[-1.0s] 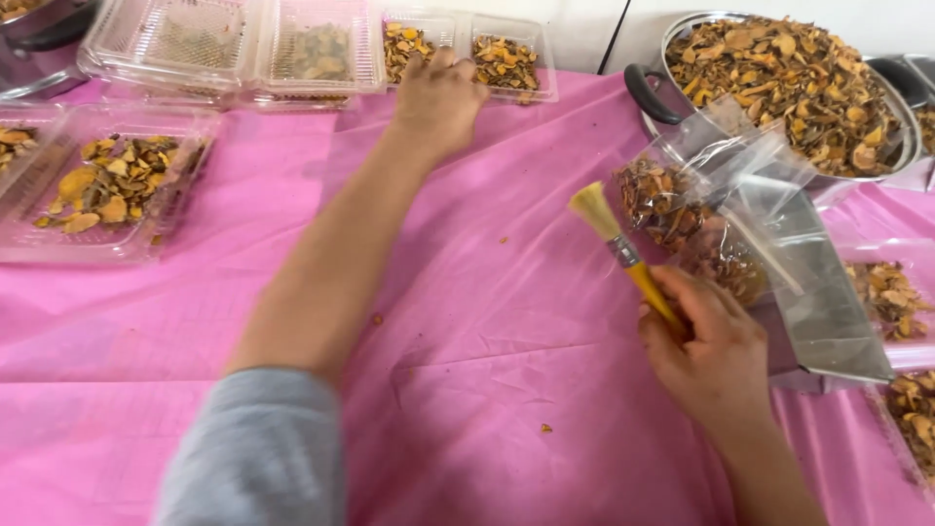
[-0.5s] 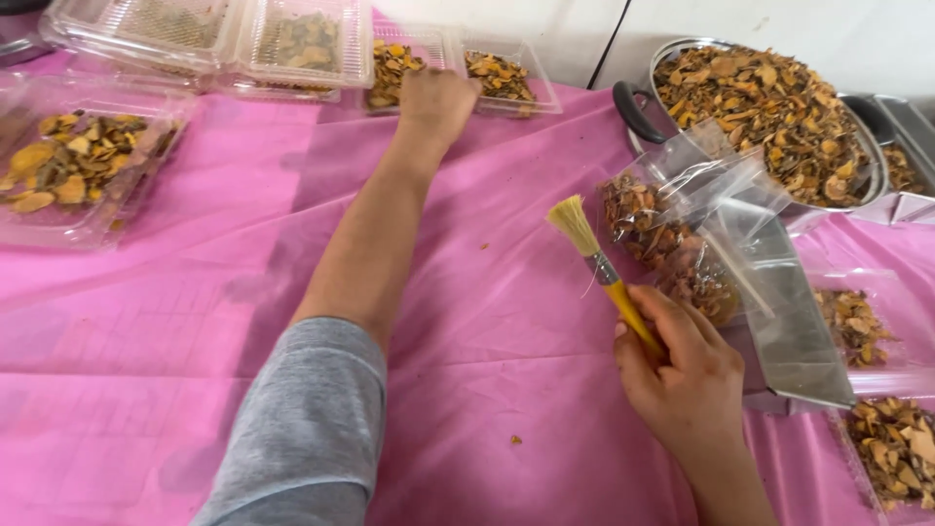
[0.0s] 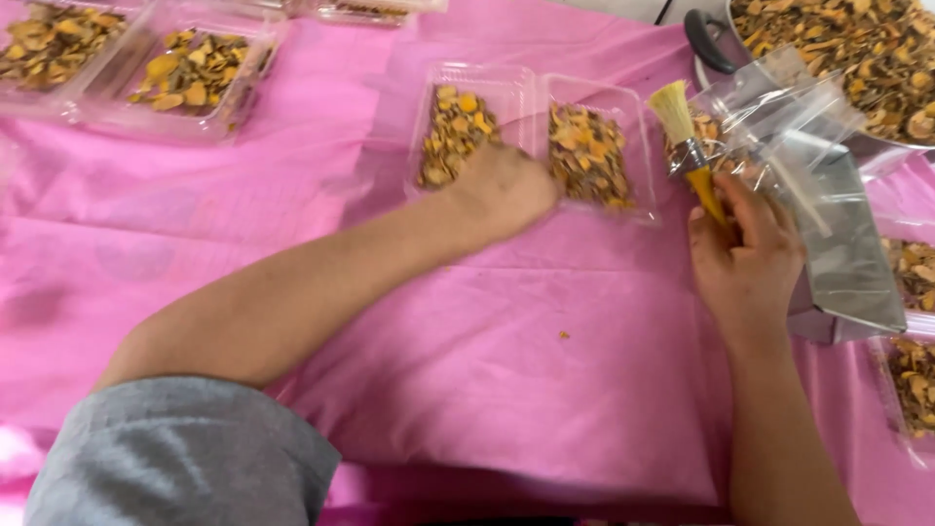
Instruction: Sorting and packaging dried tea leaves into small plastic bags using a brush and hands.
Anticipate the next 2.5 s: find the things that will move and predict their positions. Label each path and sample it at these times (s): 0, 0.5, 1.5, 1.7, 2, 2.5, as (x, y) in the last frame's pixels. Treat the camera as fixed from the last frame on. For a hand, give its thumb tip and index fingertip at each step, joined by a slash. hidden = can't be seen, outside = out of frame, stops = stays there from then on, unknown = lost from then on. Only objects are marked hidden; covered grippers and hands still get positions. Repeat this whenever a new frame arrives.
small yellow-handled brush: (697, 168) (681, 182) (652, 184) (588, 218) (572, 161) (479, 190)
open clear clamshell container of dried tea slices: (533, 142) (565, 228) stops
left hand: (523, 203)/(517, 210) (491, 174)/(483, 162) (472, 173)/(467, 157) (459, 180)/(442, 175) (450, 183)/(450, 181) (437, 176)/(445, 190)
right hand: (706, 213)/(719, 176) (698, 233)/(703, 193) (680, 229)/(680, 201) (637, 245)/(628, 226) (607, 183)/(615, 166) (496, 200)/(490, 172)

